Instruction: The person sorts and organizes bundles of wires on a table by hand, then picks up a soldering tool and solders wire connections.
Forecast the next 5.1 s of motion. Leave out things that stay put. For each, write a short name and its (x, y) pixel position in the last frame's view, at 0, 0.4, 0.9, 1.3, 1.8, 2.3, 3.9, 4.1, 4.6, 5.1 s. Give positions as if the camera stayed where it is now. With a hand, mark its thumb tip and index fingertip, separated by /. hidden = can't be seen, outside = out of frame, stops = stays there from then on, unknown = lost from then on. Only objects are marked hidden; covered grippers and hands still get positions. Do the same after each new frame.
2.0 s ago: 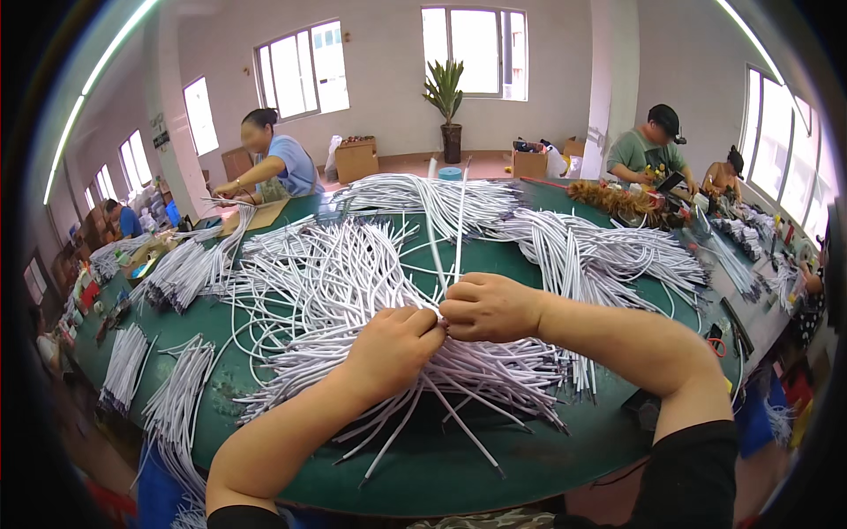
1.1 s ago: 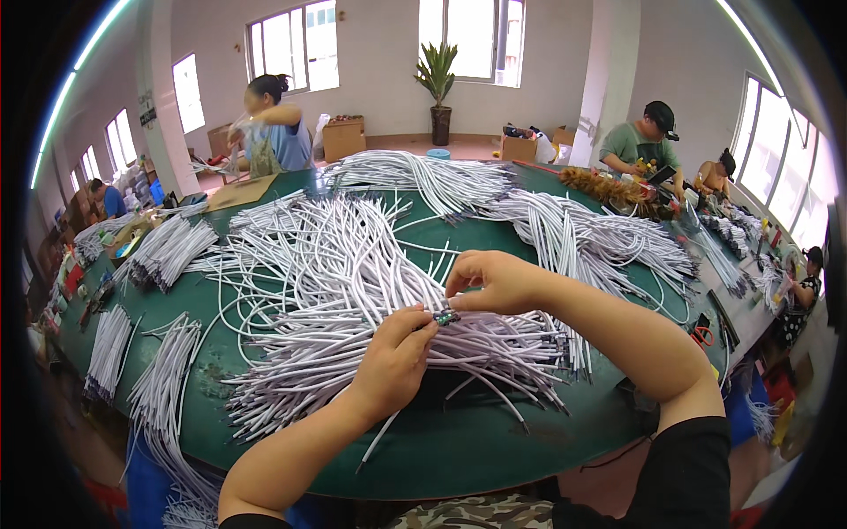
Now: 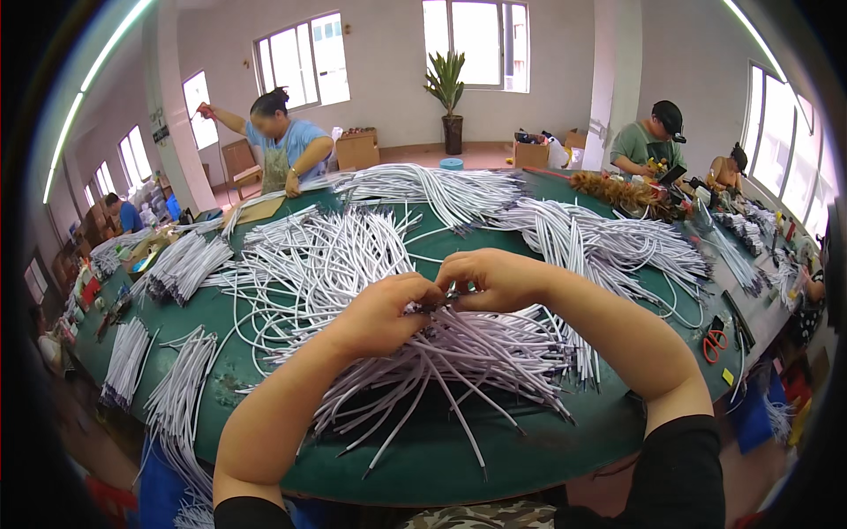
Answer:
bunch of white wires with small circuit boards: (441, 304) (419, 284) (408, 288) (415, 289) (408, 288) (402, 313) (386, 284) (387, 293) (381, 283) (380, 293)
left hand: (424, 320)/(437, 297) (415, 297)/(414, 275) (407, 294)/(404, 267) (405, 296)/(404, 285) (403, 287)/(397, 275) (395, 291)/(400, 283) (383, 290)/(379, 270) (379, 301)/(380, 284) (373, 288)/(371, 270) (370, 296)/(370, 286)
right hand: (463, 305)/(446, 290) (435, 269)/(433, 265) (428, 287)/(419, 266) (431, 283)/(422, 276) (420, 292)/(414, 270) (430, 295)/(423, 289) (402, 291)/(394, 269) (403, 292)/(392, 282) (392, 294)/(387, 274) (407, 284)/(401, 283)

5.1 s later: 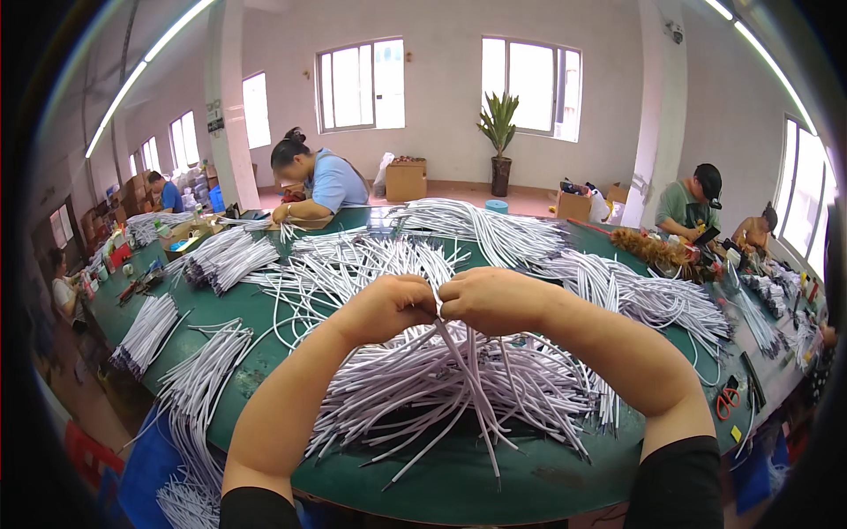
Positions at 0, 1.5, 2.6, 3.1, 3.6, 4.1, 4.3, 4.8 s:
large pile of white wires: (413, 362) (457, 353) (461, 363) stops
small bunch of white wires: hidden hidden (638, 191) (420, 107) (233, 71) (491, 331) (482, 336) (478, 328)
left hand: (429, 319)/(430, 310) (415, 398)/(422, 339) (470, 265)/(467, 248) (421, 75)/(433, 84) unknown
right hand: (464, 314)/(458, 313) (528, 358)/(512, 322) (615, 164)/(621, 170) (500, 260)/(483, 194) (526, 139)/(546, 120) (538, 369)/(529, 360) (516, 322)/(508, 302) (503, 336)/(491, 321)

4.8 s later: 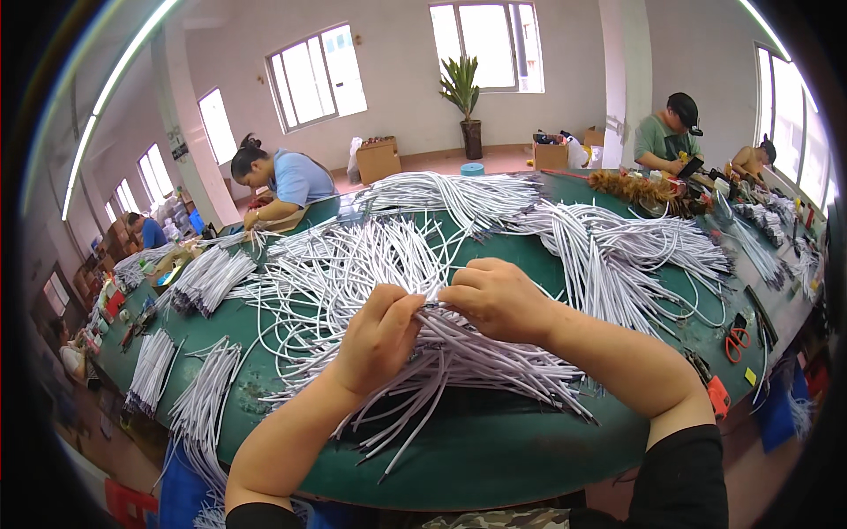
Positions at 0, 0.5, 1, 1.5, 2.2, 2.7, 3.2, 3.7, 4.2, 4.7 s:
small bunch of white wires: (430, 307) (433, 288) (416, 295) (419, 290) (423, 306) (455, 298) (454, 302) hidden hidden hidden
left hand: (413, 320)/(420, 305) (425, 298)/(426, 285) (404, 302)/(408, 292) (409, 299)/(414, 286) (382, 324)/(401, 296) (446, 309)/(448, 297) (438, 305)/(435, 286) (383, 402)/(377, 357) (355, 370)/(370, 355) (340, 413)/(338, 382)
right hand: (462, 310)/(444, 296) (455, 295)/(452, 285) (461, 284)/(456, 254) (437, 304)/(426, 289) (477, 301)/(457, 274) (470, 295)/(462, 289) (493, 268)/(484, 257) (501, 363)/(504, 314) (520, 324)/(503, 306) (688, 406)/(686, 413)

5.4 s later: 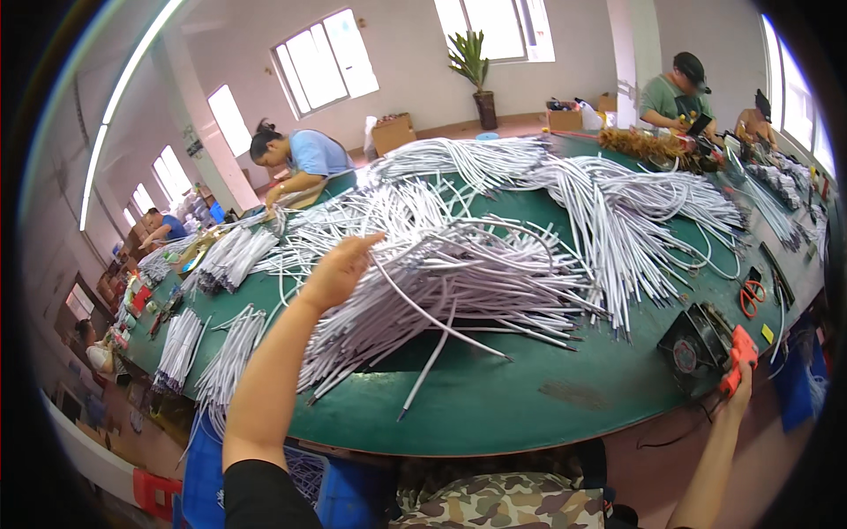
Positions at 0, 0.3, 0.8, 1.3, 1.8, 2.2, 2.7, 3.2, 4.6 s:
orange soldering gun: (741, 349) (811, 356) (667, 387) (564, 377) (533, 380) (537, 392) (584, 439) (566, 459) (613, 438)
white wires joined at a green circuit board: (375, 254) (367, 286) (492, 383) (495, 412) (490, 415) (485, 413) (484, 415) (484, 415) (484, 408)
left hand: (364, 262)/(376, 243) (374, 295)/(375, 288) (506, 392)/(493, 396) (488, 427)/(488, 411) (477, 430)/(483, 418) (471, 431)/(479, 419) (467, 431)/(477, 418) (468, 432)/(477, 419) (478, 422)/(487, 404)
right hand: (744, 359)/(738, 360) (789, 379)/(786, 366) (637, 449)/(625, 398) (543, 420)/(536, 384) (514, 426)/(509, 385) (519, 440)/(510, 403) (569, 475)/(563, 455) (558, 490)/(558, 456) (592, 471)/(592, 447)

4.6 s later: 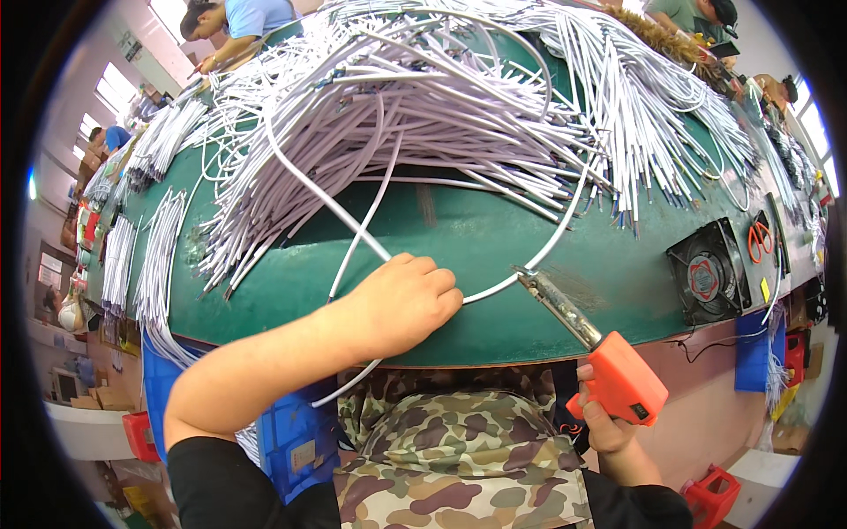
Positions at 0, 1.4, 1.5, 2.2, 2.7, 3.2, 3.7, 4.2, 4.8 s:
orange soldering gun: (618, 374) (521, 298) (526, 298) (521, 303) (521, 304) (614, 391) (585, 419) (587, 420) (579, 419)
white wires joined at a green circuit board: (443, 299) (469, 326) (472, 329) (463, 325) (470, 334) stops
left hand: (435, 319)/(448, 294) (453, 322)/(456, 317) (449, 334)/(450, 322) (440, 336)/(443, 326) (441, 355)/(457, 338) (447, 356)/(461, 341) stops
right hand: (581, 407)/(584, 375) (504, 362)/(488, 296) (505, 358)/(491, 295) (497, 361)/(482, 310) (500, 362)/(483, 305) (581, 432)/(574, 394) (568, 445)/(572, 410) (569, 445)/(576, 407) (563, 442)/(573, 404)

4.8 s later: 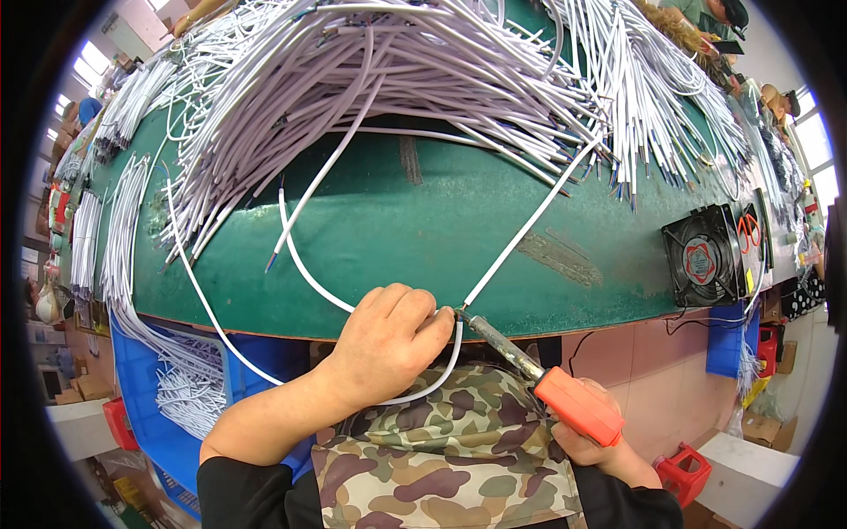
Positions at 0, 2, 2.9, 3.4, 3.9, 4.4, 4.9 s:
orange soldering gun: (570, 399) (761, 298) (759, 308) (791, 374) (708, 347) (529, 276) (548, 307)
white wires joined at a green circuit board: hidden hidden hidden hidden (435, 300) (426, 329) (415, 320)
right hand: (552, 422)/(566, 385) (723, 325)/(742, 255) (727, 353)/(721, 283) (764, 396)/(776, 338) (665, 411)/(652, 317) (505, 336)/(491, 265) (522, 373)/(499, 299)

